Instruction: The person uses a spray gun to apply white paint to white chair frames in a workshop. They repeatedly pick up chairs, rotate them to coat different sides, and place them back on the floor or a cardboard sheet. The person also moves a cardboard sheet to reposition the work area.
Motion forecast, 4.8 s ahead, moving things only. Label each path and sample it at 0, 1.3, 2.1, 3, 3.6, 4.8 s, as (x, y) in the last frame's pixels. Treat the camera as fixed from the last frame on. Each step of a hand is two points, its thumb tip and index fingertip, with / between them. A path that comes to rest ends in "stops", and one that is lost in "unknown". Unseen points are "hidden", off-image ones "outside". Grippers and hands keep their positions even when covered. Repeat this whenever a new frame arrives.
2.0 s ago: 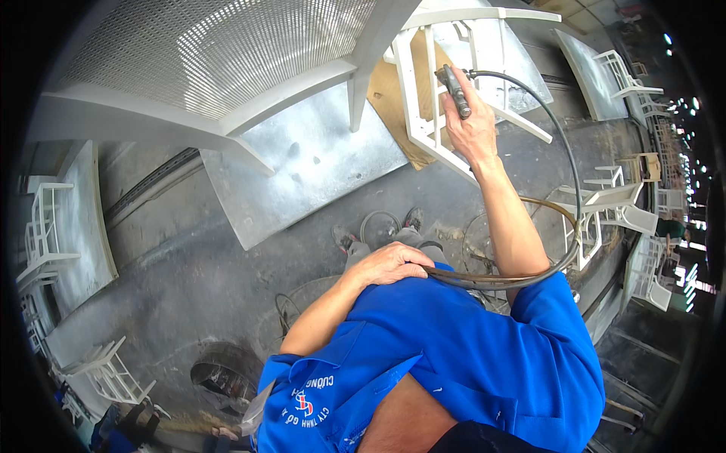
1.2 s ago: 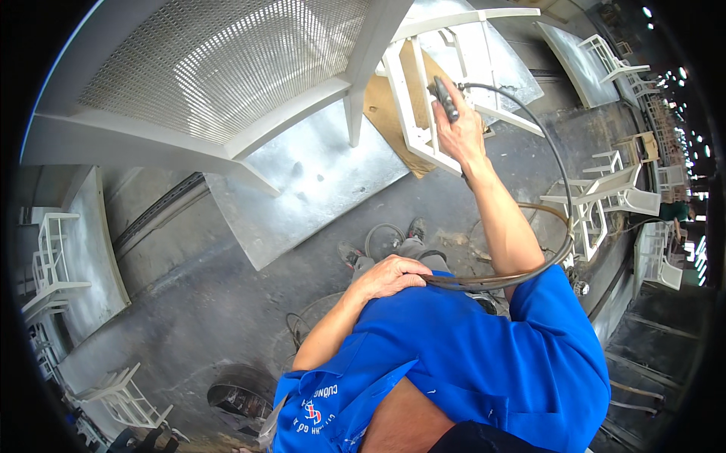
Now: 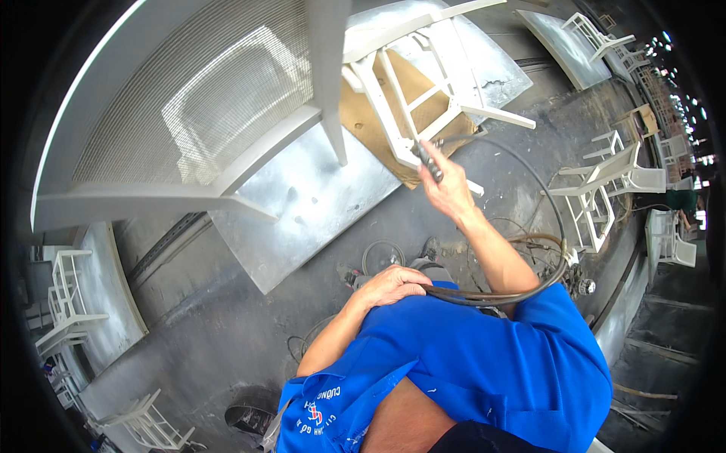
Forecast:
spray gun with hose: (429, 161) hidden hidden hidden hidden (440, 100)
white cane-back chair frame: (408, 85) (393, 83) (420, 43) outside (481, 17) (481, 17)
left hand: (421, 292)/(429, 286) (312, 68)/(314, 86) (338, 44)/(342, 47) outside (555, 76)/(544, 73) (565, 109)/(555, 109)
right hand: (421, 167)/(422, 140) (544, 138)/(537, 115) (505, 25)/(503, 16) (583, 74)/(582, 67) (566, 61)/(563, 57) (452, 109)/(445, 95)

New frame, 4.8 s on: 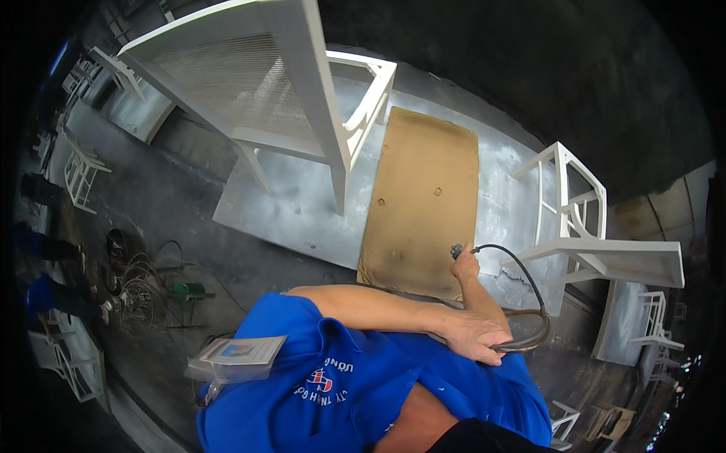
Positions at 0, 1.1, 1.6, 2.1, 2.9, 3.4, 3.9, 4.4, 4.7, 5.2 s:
spray gun with hose: (458, 251) (500, 115) (380, 124) (333, 107) (334, 112) (334, 146) (347, 135) (390, 102) (480, 160) (463, 248)
white cane-back chair frame: (301, 125) (294, 113) (282, 144) (276, 144) (276, 154) (279, 178) (291, 174) (291, 169) (301, 151) (341, 79)
left hand: (495, 365)/(490, 355) (255, 26)/(231, 3) (216, 101)/(176, 66) (194, 125)/(161, 95) (196, 200)/(142, 162) (194, 274)/(140, 267) (206, 275)/(145, 280) (177, 271)/(130, 258) (113, 129)/(107, 112) (342, 11)/outside
right hand: (458, 266)/(467, 252) (488, 117)/(508, 97) (365, 129)/(381, 106) (319, 115)/(331, 88) (322, 121)/(331, 90) (331, 156)/(320, 131) (342, 141)/(332, 117) (385, 110)/(385, 85) (477, 163)/(484, 144) (459, 259)/(485, 243)

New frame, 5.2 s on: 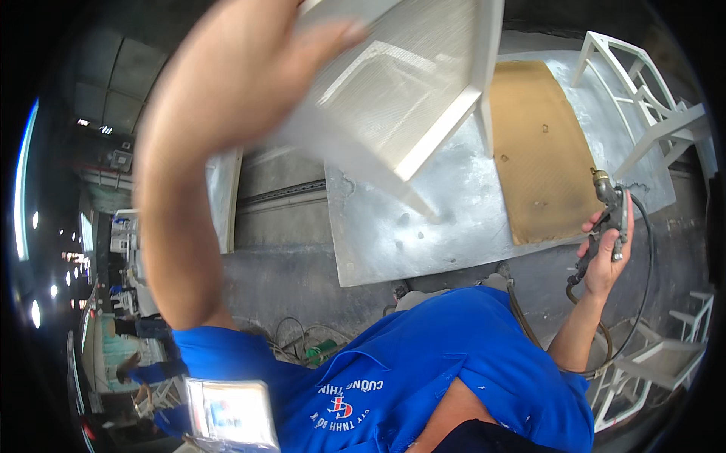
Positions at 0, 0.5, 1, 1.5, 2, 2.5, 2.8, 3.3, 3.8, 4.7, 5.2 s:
spray gun with hose: (610, 212) (317, 284) (332, 157) (315, 133) (343, 138) (306, 121) (318, 136) (355, 276) (439, 266) (520, 252) hidden
white cane-back chair frame: (403, 102) (395, 124) (395, 124) (395, 124) (395, 124) (395, 124) (395, 124) (395, 124) (428, 98) (404, 79) (481, 96)
left hand: (362, 15)/outside (310, 160)/(318, 159) (310, 292)/(311, 298) (313, 281)/(314, 286) (306, 282)/(307, 286) (310, 282)/(312, 286) (312, 284)/(314, 287) (340, 230)/(342, 228) (419, 171)/(399, 139) (303, 66)/(290, 71) outside
right hand: (616, 229)/(623, 193) (335, 305)/(372, 274) (342, 156)/(357, 134) (323, 132)/(335, 110) (352, 135)/(372, 118) (315, 121)/(326, 98) (329, 133)/(345, 111) (369, 284)/(393, 253) (489, 246)/(504, 232) (539, 204)/(564, 192) (517, 214)/(525, 200)

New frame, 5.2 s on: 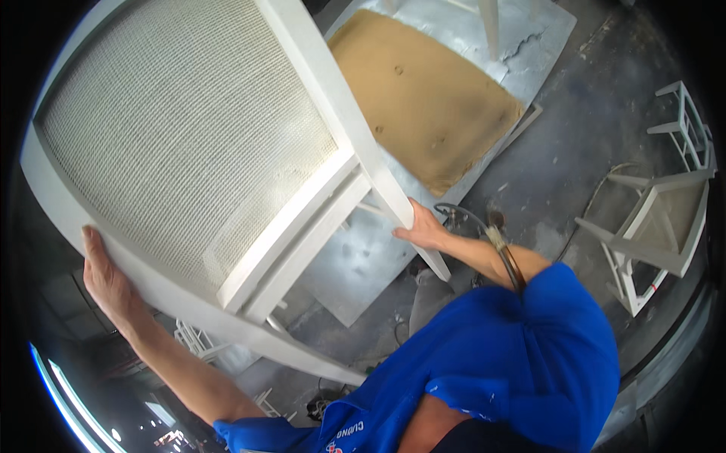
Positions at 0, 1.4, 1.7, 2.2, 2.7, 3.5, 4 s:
white cane-back chair frame: (261, 210) (383, 170) (404, 157) (420, 141) (384, 174) (304, 297) (288, 292)
brown cardboard sheet: (420, 100) (420, 100) (420, 100) (420, 100) (412, 149) (342, 259) (335, 252)
left hand: (85, 225)/(107, 221) (286, 230)/(298, 221) (394, 274)/(401, 276) (427, 237)/(430, 236) (416, 268)/(417, 263) (372, 335)/(375, 328) (352, 331)/(354, 327)
right hand: (395, 228)/(401, 200) (585, 154)/(561, 108) (563, 82)/(535, 58) (540, 42)/(537, 36) (488, 93)/(492, 80) (261, 298)/(268, 283) (237, 276)/(249, 266)

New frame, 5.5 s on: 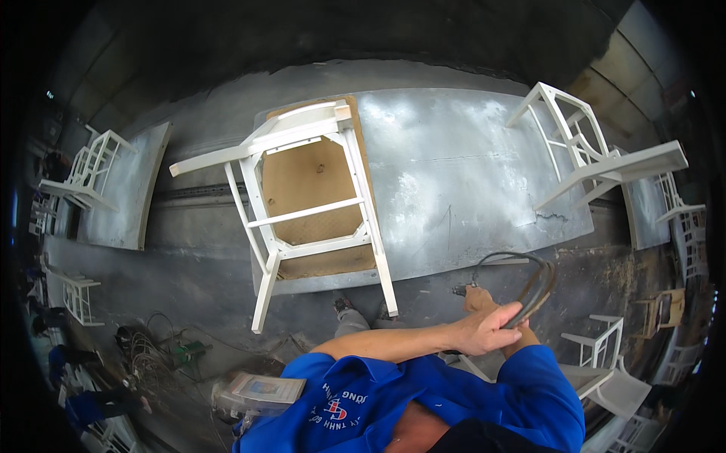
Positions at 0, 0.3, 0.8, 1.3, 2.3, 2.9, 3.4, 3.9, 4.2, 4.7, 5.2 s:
spray gun with hose: (465, 291) (487, 293) (536, 204) hidden (557, 206) (457, 244) (447, 198) (454, 190) (445, 202) (488, 259) (461, 284)
left hand: (516, 336)/(521, 328) (516, 375)/(522, 367) (478, 390)/(488, 383) (456, 360)/(459, 349) (517, 338)/(517, 328) (509, 333)/(505, 322) (501, 329)/(498, 317) (498, 332)/(496, 319) (494, 333)/(492, 319) (483, 339)/(486, 330) (410, 381)/(423, 373)
right hand: (466, 310)/(469, 282) (480, 301)/(488, 287) (534, 197)/(543, 190) unknown

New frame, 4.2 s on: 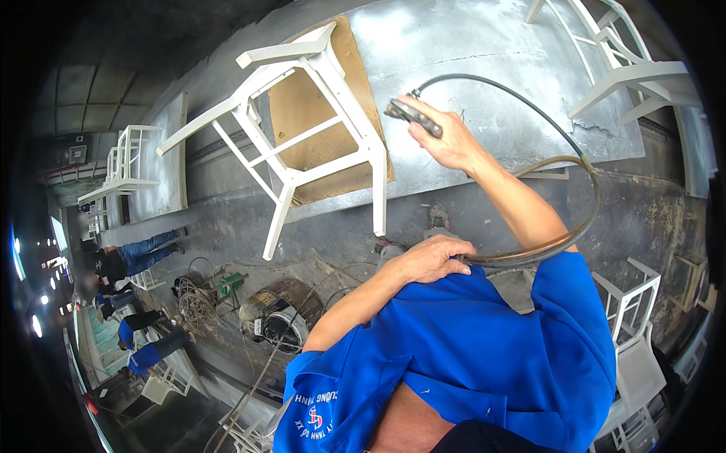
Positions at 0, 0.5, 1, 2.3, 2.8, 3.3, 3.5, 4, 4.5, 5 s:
spray gun with hose: (413, 117) (459, 185) (324, 237) (32, 269) hidden hidden hidden (128, 206) (191, 170) (198, 174)
left hand: (470, 273)/(473, 256) (456, 278)/(464, 267) (375, 311)/(388, 305) unknown
right hand: (409, 129)/(401, 101) (451, 193)/(448, 163) (311, 264)/(335, 196) unknown

